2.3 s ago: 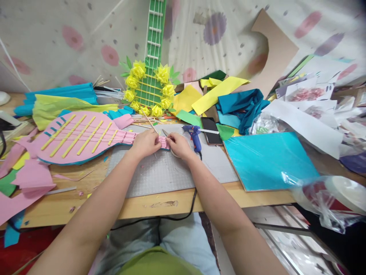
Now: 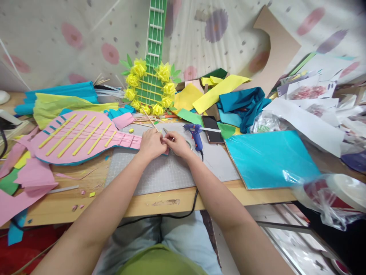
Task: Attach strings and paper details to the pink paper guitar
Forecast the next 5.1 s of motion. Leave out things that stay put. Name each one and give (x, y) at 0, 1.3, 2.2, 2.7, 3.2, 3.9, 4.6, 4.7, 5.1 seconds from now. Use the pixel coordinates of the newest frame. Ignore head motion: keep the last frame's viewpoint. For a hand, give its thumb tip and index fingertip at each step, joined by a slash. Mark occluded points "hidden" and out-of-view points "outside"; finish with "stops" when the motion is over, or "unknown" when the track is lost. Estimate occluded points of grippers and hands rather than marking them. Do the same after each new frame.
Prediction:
left hand: (164, 142)/(162, 142) (158, 145)/(154, 148) (162, 142)/(158, 144) (162, 142)/(161, 142) (161, 144)/(160, 146) (160, 146)/(160, 146) (163, 148)/(163, 147) stops
right hand: (164, 140)/(165, 142) (161, 140)/(161, 143) (162, 140)/(163, 142) (163, 140)/(164, 142) (167, 145)/(165, 145) (171, 147)/(168, 148) (176, 149)/(172, 150) stops

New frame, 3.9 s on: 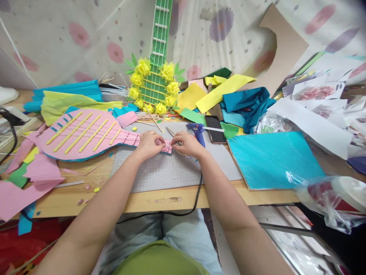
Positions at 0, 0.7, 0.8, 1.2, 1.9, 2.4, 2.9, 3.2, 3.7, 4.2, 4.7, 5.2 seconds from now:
left hand: (163, 144)/(163, 145) (165, 146)/(166, 145) (166, 146)/(167, 146) (165, 146)/(165, 147) (165, 147)/(164, 147) (164, 144)/(164, 144) (109, 118)/(121, 118) (131, 124)/(140, 125) (164, 145)/(164, 144) stops

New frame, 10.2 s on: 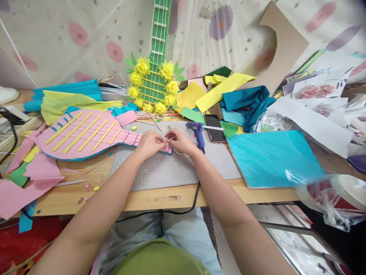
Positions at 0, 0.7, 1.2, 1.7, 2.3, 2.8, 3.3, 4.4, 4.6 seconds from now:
right hand: (168, 141)/(165, 139) (168, 144)/(166, 147) (169, 144)/(167, 146) (168, 144)/(165, 146) (167, 144)/(165, 146) (167, 144)/(166, 145) (169, 143)/(168, 144) (177, 144)/(175, 146) (170, 145)/(172, 146)

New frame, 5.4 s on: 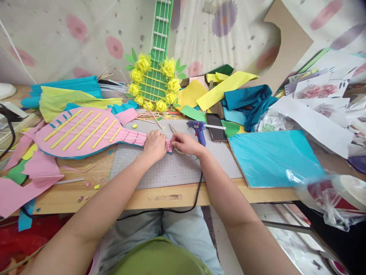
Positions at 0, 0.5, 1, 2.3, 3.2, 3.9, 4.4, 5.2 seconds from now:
left hand: (164, 141)/(163, 143) (165, 142)/(159, 145) (167, 143)/(160, 141) (166, 135)/(165, 134) stops
right hand: (174, 144)/(173, 145) (169, 141)/(168, 142) (168, 140)/(167, 141) (166, 133)/(167, 136) (170, 133)/(167, 135) (173, 136)/(169, 135) (172, 136)/(169, 138) (170, 135)/(168, 138)

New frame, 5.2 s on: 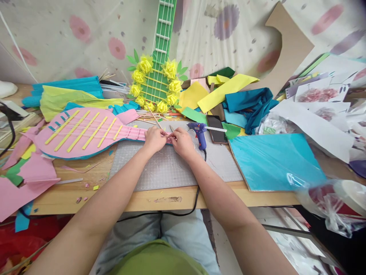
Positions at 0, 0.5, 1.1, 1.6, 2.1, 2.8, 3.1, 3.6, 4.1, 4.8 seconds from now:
right hand: (171, 137)/(168, 139) (173, 135)/(172, 135) (170, 138)/(169, 135) (171, 137)/(169, 135) (174, 134)/(172, 136) (175, 135)/(172, 136) (172, 137)/(168, 131) (167, 134)/(166, 134) (169, 134)/(168, 136) (172, 132)/(172, 133)

